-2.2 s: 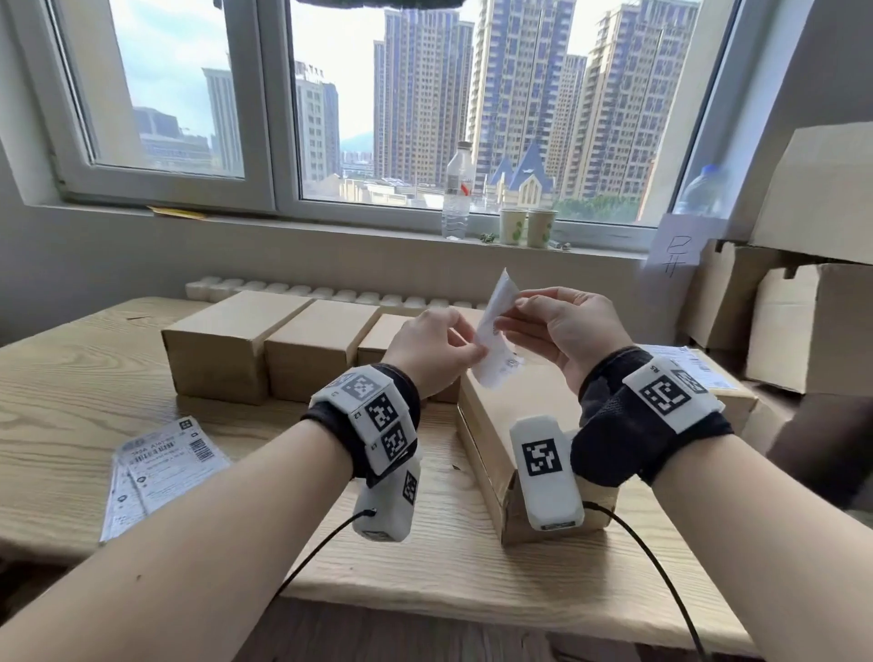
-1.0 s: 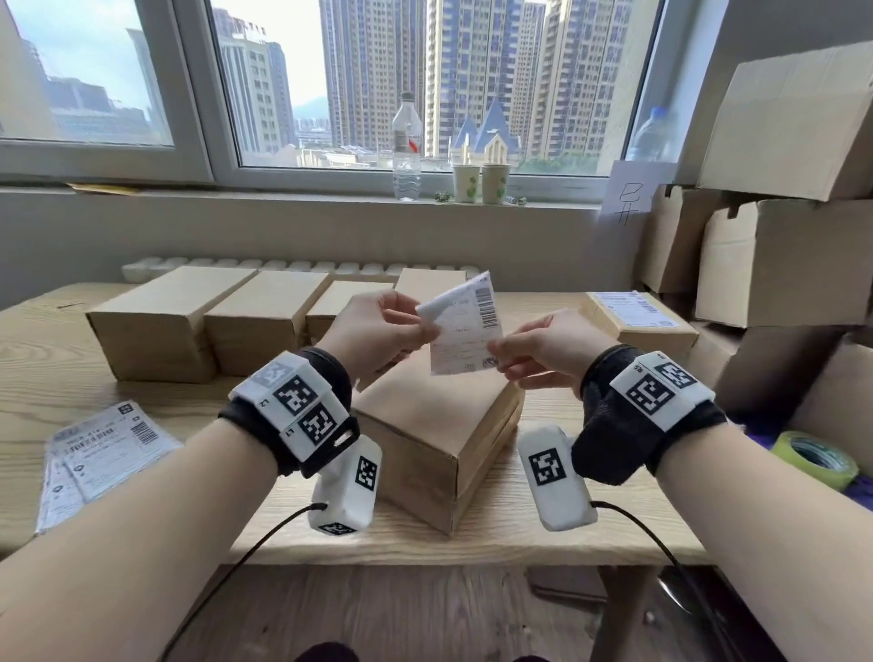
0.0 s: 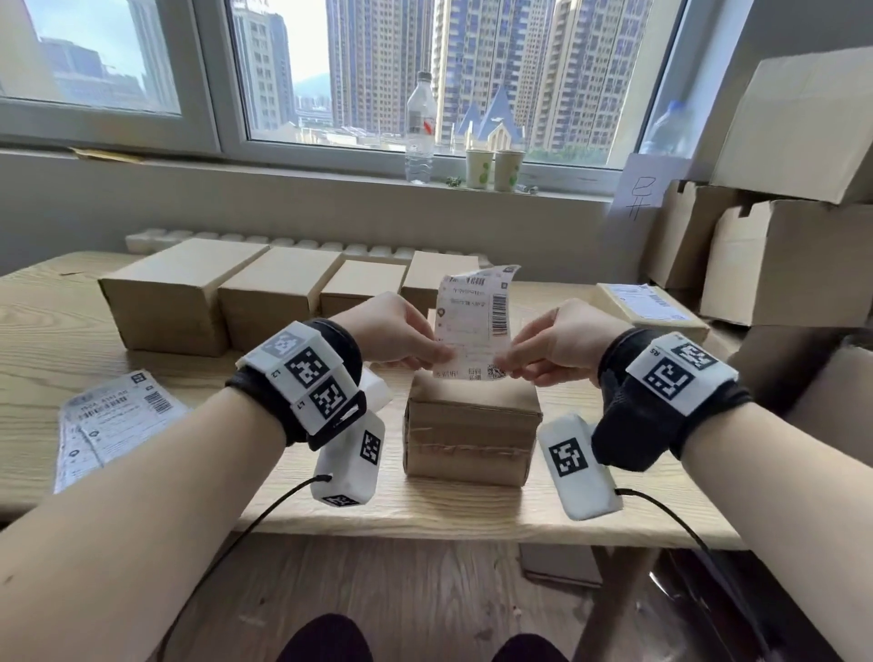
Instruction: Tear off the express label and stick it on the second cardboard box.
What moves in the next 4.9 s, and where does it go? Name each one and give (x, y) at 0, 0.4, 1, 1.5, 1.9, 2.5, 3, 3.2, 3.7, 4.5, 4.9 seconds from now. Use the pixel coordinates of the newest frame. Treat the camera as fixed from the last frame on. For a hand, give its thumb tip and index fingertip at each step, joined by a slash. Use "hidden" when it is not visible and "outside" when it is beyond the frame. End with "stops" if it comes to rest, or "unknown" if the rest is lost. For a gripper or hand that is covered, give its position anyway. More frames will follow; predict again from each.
white shipping label: (473, 324) (479, 361) (474, 344) (474, 348) (476, 344) (481, 359) (479, 361) (479, 359) (475, 355) stops
left hand: (458, 354)/(445, 359) (447, 365)/(444, 340) (467, 391)/(451, 338) (467, 394)/(441, 316) (472, 383)/(441, 305) (470, 324)/(440, 307) (457, 303)/(438, 308) (457, 304)/(436, 308) (458, 309)/(445, 300) (476, 351)/(446, 306) (459, 334)/(438, 316)
right hand: (494, 369)/(506, 362) (508, 386)/(515, 371) (475, 394)/(500, 349) (485, 384)/(509, 312) (481, 370)/(492, 327) (478, 335)/(508, 316) (478, 313)/(499, 315) (482, 330)/(489, 306) (490, 368)/(486, 314) (502, 356)/(491, 325) (498, 359)/(500, 324)

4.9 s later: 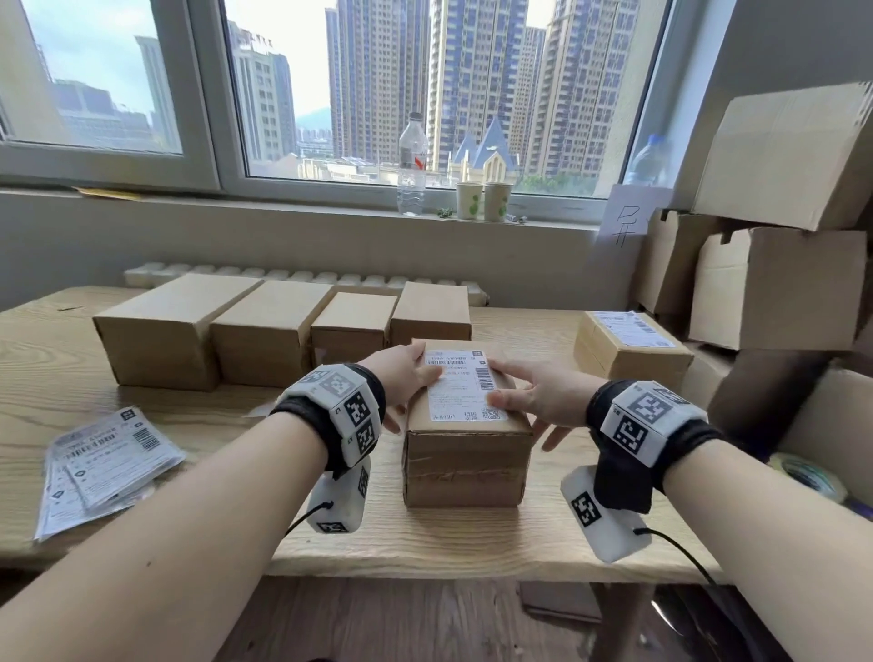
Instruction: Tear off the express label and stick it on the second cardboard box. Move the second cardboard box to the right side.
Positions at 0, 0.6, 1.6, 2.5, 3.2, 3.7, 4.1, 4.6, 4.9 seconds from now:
white shipping label: (462, 384) (538, 341) (542, 321) (555, 315) stops
taped cardboard box: (467, 424) (543, 381) (559, 340) (447, 330) stops
brown cardboard box: (432, 313) (432, 313) (432, 313) (432, 313) (432, 315) (443, 283) (453, 312) (462, 403) (456, 423)
left hand: (445, 366)/(425, 348) (537, 351)/(515, 340) (547, 350)/(536, 316) (416, 292)/(403, 288) (425, 295)/(404, 287) (430, 260)/(399, 252) (435, 265)/(411, 277) (445, 348)/(415, 354) (437, 362)/(409, 373)
right hand: (483, 392)/(486, 355) (584, 344)/(582, 331) (584, 334)/(575, 324) (472, 308)/(465, 301) (461, 332)/(458, 331) (470, 310)/(473, 299) (491, 290)/(502, 292) (493, 368)/(500, 371) (487, 383)/(493, 377)

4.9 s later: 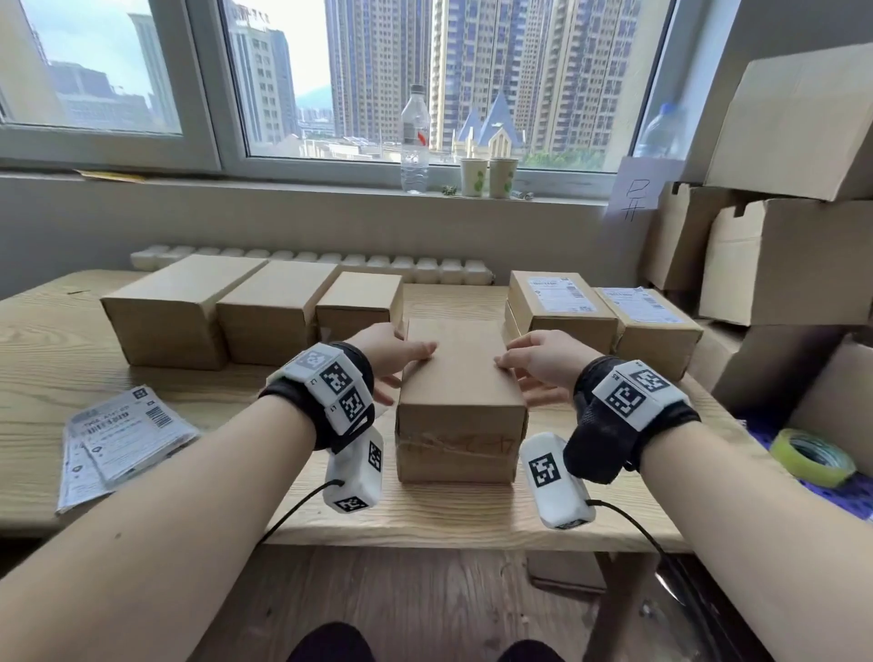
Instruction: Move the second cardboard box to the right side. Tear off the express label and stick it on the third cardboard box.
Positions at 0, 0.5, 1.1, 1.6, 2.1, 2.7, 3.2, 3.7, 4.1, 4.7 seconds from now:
brown cardboard box: (461, 399) (434, 384) stops
white shipping label: (132, 431) (132, 431) (132, 431) (141, 432) (156, 410) (161, 405) (170, 402) (160, 381) (123, 343) (122, 325)
white shipping label: hidden hidden hidden hidden hidden hidden hidden (247, 402) (265, 400) (280, 408)
left hand: (441, 339)/(414, 351) (298, 270)/(290, 272) (97, 377)/(93, 381) (98, 381)/(94, 385) (116, 389)/(108, 388) (126, 367)/(119, 371) (191, 373)/(186, 371) (160, 365)/(146, 372) (71, 293)/(65, 309) (48, 263)/(58, 305)
right hand: (491, 360)/(498, 354) (345, 308)/(335, 309) (192, 408)/(201, 409) (170, 441)/(174, 411) (191, 404)/(182, 395) (220, 410)/(197, 398) (211, 389)/(205, 369) (237, 395)/(219, 380) (276, 401)/(260, 395) (280, 377)/(269, 375)

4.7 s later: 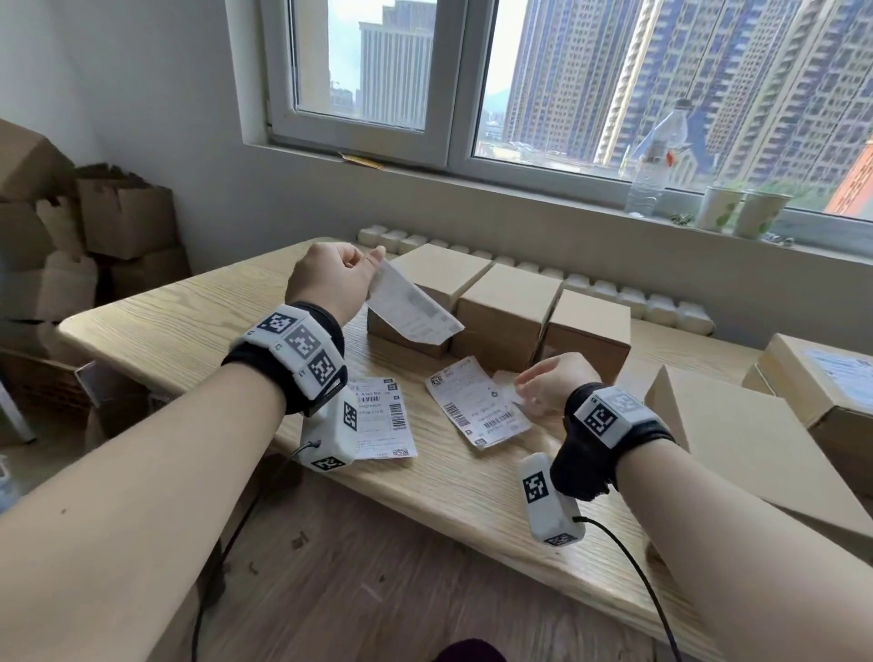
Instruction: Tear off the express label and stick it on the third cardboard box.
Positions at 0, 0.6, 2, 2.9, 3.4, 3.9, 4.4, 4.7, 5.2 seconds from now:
white shipping label: (411, 306) (492, 340) (598, 370) (647, 385) (642, 384) (627, 386) (605, 393) (615, 369) (634, 354)
left hand: (381, 241)/(373, 278) (453, 310)/(446, 289) (608, 321)/(582, 307) (624, 315)/(619, 320) (620, 313)/(614, 321) (622, 308)/(627, 310) (630, 319)/(628, 322) (600, 312)/(598, 322) (508, 335)/(510, 340)
right hand: (517, 388)/(511, 385) (522, 337)/(526, 330) (651, 347)/(662, 348) (644, 334)/(659, 323) (669, 325)/(679, 324) (653, 329)/(664, 327) (631, 327)/(641, 326) (650, 329)/(659, 331) (694, 332)/(702, 332)

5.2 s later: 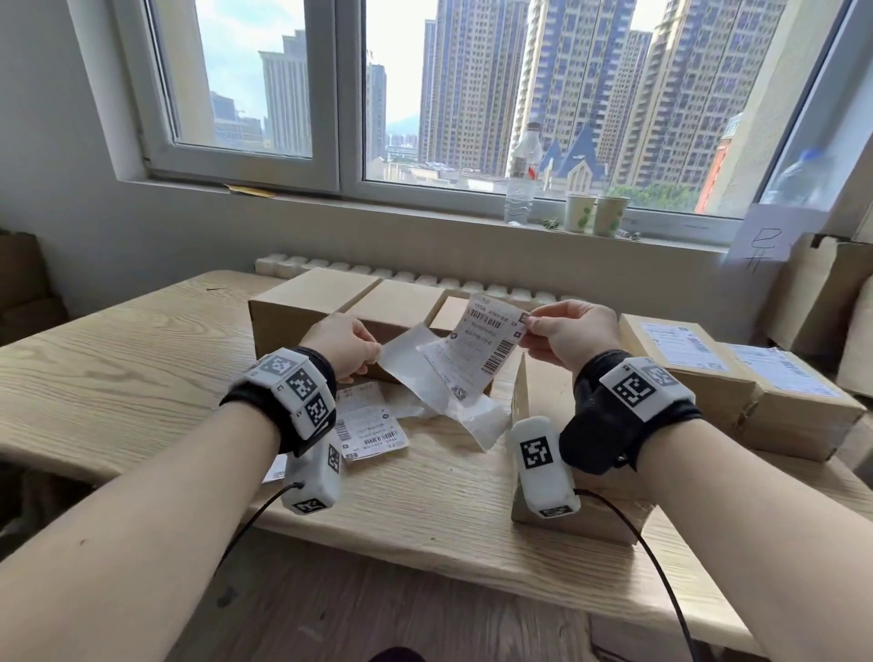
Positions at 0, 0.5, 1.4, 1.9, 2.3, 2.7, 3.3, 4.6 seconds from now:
white shipping label: (479, 347) (529, 325) (596, 368) (597, 366) (594, 395) (592, 398) (592, 399) (588, 406)
translucent label backing paper: (416, 366) (375, 393) stops
left hand: (379, 345)/(379, 349) (388, 331)/(373, 323) (570, 375)/(558, 357) (573, 394)/(553, 365) (576, 411)/(542, 366) (575, 413)/(543, 364) (572, 413)/(541, 361) (590, 434)/(536, 346)
right hand: (527, 320)/(530, 320) (575, 308)/(582, 301) (631, 385)/(636, 369) (617, 411)/(629, 385) (610, 427)/(619, 383) (607, 428)/(615, 380) (607, 430)/(615, 382) (597, 443)/(601, 392)

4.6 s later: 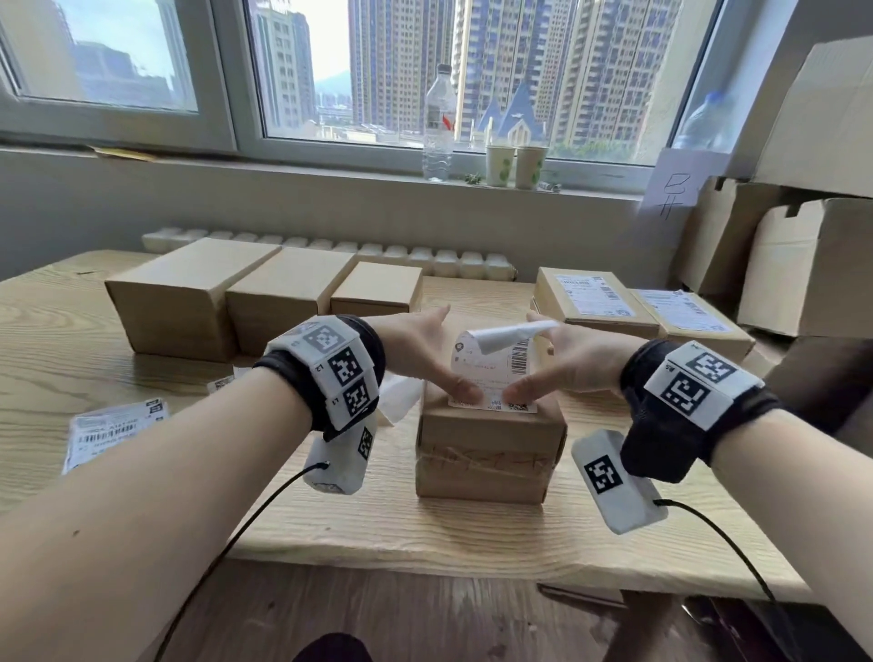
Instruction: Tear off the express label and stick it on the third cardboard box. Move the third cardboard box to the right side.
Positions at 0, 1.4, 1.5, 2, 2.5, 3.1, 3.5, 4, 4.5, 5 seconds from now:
brown cardboard box: (488, 426) (488, 426) (488, 426) (488, 426) (488, 426) (488, 416) (496, 378) (497, 320) (497, 299) (497, 299)
white shipping label: (491, 366) (486, 373) (486, 373) (490, 370) (489, 371) (492, 370) (501, 339) (500, 288) (495, 281) (495, 281)
left hand: (488, 395)/(442, 307) (469, 317)/(449, 315) (469, 317)/(449, 312) (472, 382)/(475, 328) (464, 404)/(465, 326) (476, 424)/(469, 337) (471, 394)/(469, 318) (478, 330)/(471, 286) (438, 274)/(450, 254) (345, 277)/(354, 265)
right hand: (496, 404)/(508, 349) (483, 343)/(484, 306) (479, 363)/(479, 325) (489, 374)/(499, 325) (505, 396)/(505, 332) (518, 403)/(514, 336) (537, 398)/(515, 331) (545, 309)/(527, 311) (505, 264)/(481, 245) (401, 302)/(401, 310)

